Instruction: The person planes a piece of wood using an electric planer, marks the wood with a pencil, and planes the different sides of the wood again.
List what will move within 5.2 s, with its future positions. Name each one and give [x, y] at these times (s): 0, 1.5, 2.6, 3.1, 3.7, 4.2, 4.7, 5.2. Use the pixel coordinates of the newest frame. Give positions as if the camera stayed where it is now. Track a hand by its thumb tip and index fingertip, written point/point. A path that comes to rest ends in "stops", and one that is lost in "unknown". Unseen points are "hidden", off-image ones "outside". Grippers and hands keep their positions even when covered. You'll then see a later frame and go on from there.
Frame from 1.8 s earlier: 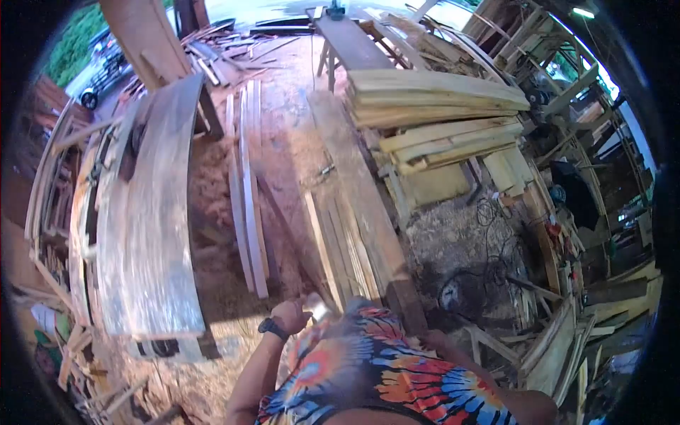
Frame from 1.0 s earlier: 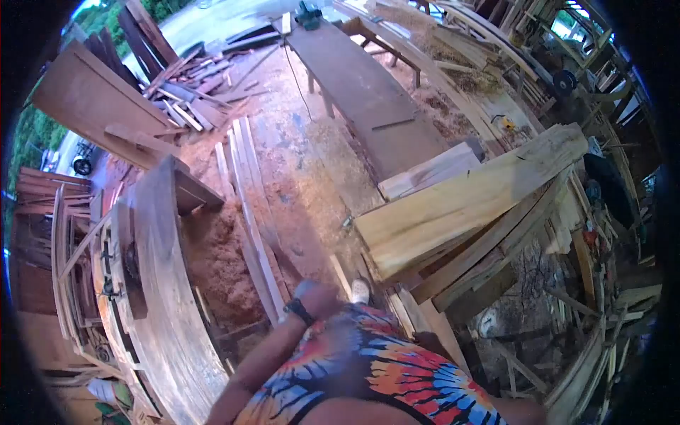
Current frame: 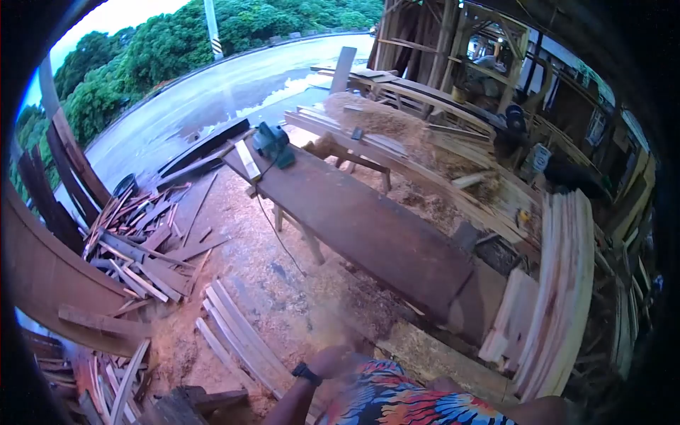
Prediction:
green electric planer: [273, 146] [273, 146] [270, 144] [282, 166] [279, 167] [258, 173] [245, 159] [227, 140]
left hand: [358, 365]/[352, 353] [249, 161]/[238, 157] [263, 170]/[247, 165] [255, 169]/[246, 168] [246, 159]/[237, 158] [241, 150]/[235, 150] [217, 152]/[219, 157] [206, 166]/[210, 172]
right hand: [426, 393]/[429, 387] [311, 229]/[330, 217] [263, 138]/[266, 136] [277, 160]/[284, 159] [271, 159]/[278, 162] [251, 169]/[260, 171] [237, 154]/[245, 156] [215, 131]/[222, 134]

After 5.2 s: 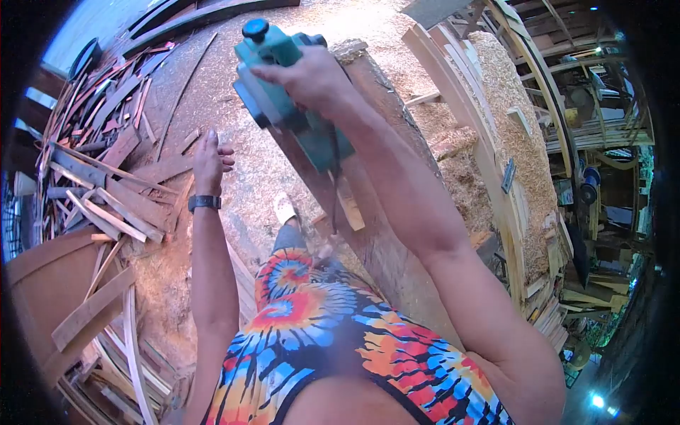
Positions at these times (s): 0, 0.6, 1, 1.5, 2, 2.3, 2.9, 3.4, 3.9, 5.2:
green electric planer: [289, 93] [380, 256] [367, 257] [348, 212] [298, 103] [303, 102] [412, 260] [369, 258] [352, 217] [412, 163]
short pale wood piece: [348, 204] [332, 158] [329, 152] [355, 214] [355, 214] [355, 214] [333, 166] [327, 146] [314, 120] [325, 146]
left hand: [212, 131]/[218, 133] [308, 106]/[262, 85] [300, 95]/[264, 84] [266, 79]/[234, 76] [212, 83]/[193, 89] [218, 102]/[197, 105] [333, 133]/[306, 124] [329, 123]/[299, 113] [259, 100]/[247, 108] [337, 156]/[307, 153]
right hand: [256, 74]/[274, 72] [388, 310]/[397, 286] [380, 309]/[391, 291] [361, 256]/[368, 237] [278, 103]/[288, 89] [283, 97]/[294, 81] [421, 302]/[426, 279] [384, 307]/[396, 293] [364, 264]/[379, 250] [425, 163]/[430, 160]

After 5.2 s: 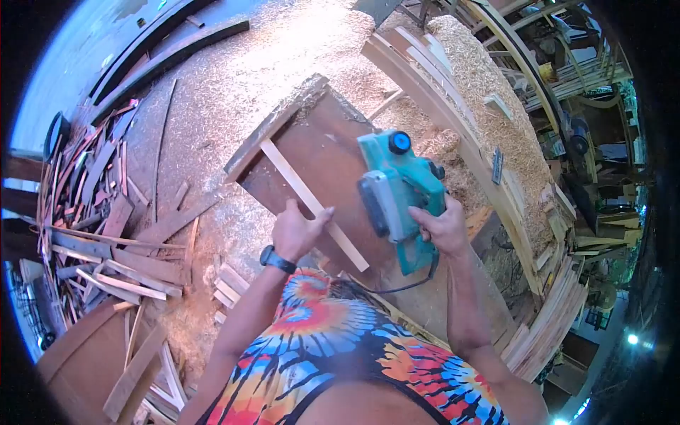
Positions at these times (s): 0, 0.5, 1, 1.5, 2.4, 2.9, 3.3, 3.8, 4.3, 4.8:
short pale wood piece: [313, 204] [335, 236] [446, 315] [481, 334] [492, 325] [487, 316] [485, 310] [414, 312] [341, 260] [338, 270]
left hand: [327, 211]/[299, 210] [328, 252]/[328, 226] [441, 320]/[445, 303] [483, 309]/[489, 319] [493, 303]/[490, 310] [488, 295]/[485, 301] [491, 285]/[501, 296] [397, 307]/[417, 287] [321, 276]/[343, 257] [321, 285]/[343, 261]
right hand: [411, 209]/[416, 201] [431, 237]/[456, 204] [440, 350]/[438, 324] [454, 376]/[472, 350] [451, 369]/[470, 345] [446, 365]/[457, 349] [452, 362]/[457, 347] [447, 340]/[430, 322] [425, 312]/[438, 285] [422, 312]/[440, 284]

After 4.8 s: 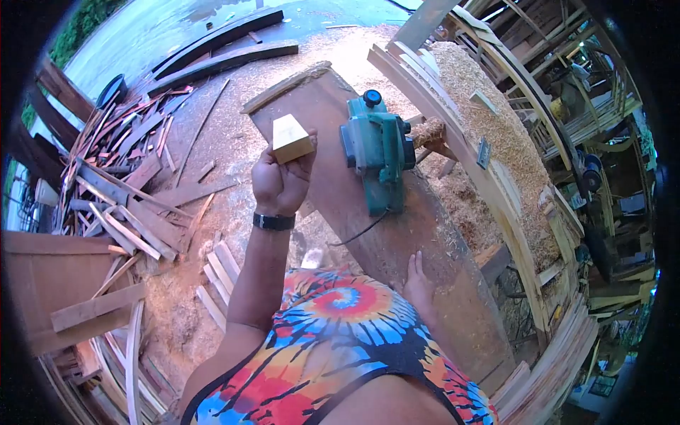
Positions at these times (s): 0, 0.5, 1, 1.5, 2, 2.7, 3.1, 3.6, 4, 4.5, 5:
short pale wood piece: [291, 138] [288, 138] [288, 138] [297, 137] [297, 134] [328, 146] [327, 150] [319, 133] [315, 130] [316, 130] [326, 130]
left hand: [274, 143]/[295, 126] [273, 141]/[294, 125] [275, 141]/[296, 126] [280, 139]/[300, 124] [279, 136]/[298, 123] [318, 154]/[335, 150] [314, 157]/[331, 154] [297, 144]/[318, 134] [293, 141]/[317, 132] [293, 139]/[317, 130] [305, 137]/[328, 128]

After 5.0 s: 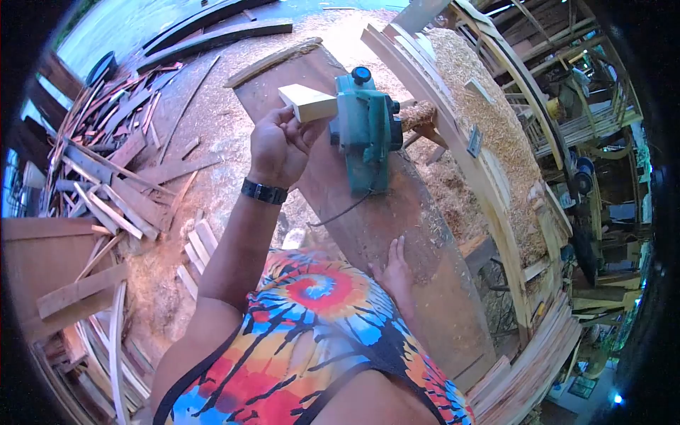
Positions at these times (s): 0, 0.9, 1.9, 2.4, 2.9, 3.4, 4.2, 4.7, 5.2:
short pale wood piece: [308, 102] [288, 138] [427, 286] [419, 290] [416, 290] [417, 289] [463, 337] [491, 384] [495, 382]
dark pencil: hidden hidden hidden [459, 355] [449, 317] [424, 324] [445, 350] [469, 397] [487, 376]
left hand: [285, 109]/[311, 101] [336, 109]/[343, 108] [415, 292]/[410, 296] [418, 281]/[410, 298] [416, 281]/[403, 296] [418, 282]/[403, 292] [441, 335]/[444, 334] [432, 328]/[426, 329] [438, 327]/[432, 328]
right hand: [371, 267]/[398, 240] [431, 281]/[446, 274] [457, 346]/[455, 344] [472, 329]/[460, 320] [453, 293]/[448, 290] [429, 297]/[421, 299] [459, 341]/[459, 342] [472, 395]/[482, 397] [492, 375]/[495, 379]

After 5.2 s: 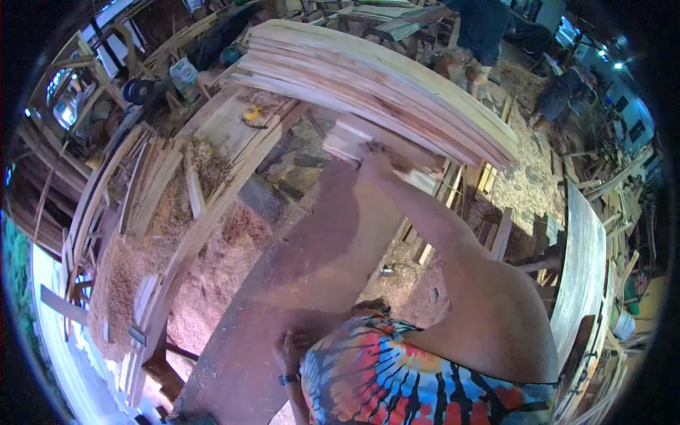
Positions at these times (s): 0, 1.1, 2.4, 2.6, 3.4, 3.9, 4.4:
short pale wood piece: [367, 140] [381, 151] stops
short pale wood slat: [194, 186] [194, 186] [155, 234] [142, 259] [174, 211] [178, 186] [178, 192]
short pale wood slat: hidden hidden [177, 206] [147, 227] [198, 202] [268, 198] [282, 243]
left hand: [289, 331]/[296, 331] [288, 326]/[295, 327] [286, 321]/[298, 327] [265, 317]/[274, 313] [177, 262]/[180, 258] [193, 221]/[196, 222] [231, 333]/[234, 330]
right hand: [354, 159]/[361, 146] [282, 212]/[289, 203] [169, 214]/[167, 223] [139, 212]/[136, 225] [211, 236]/[215, 239] [298, 249]/[299, 242] [323, 263]/[320, 241]

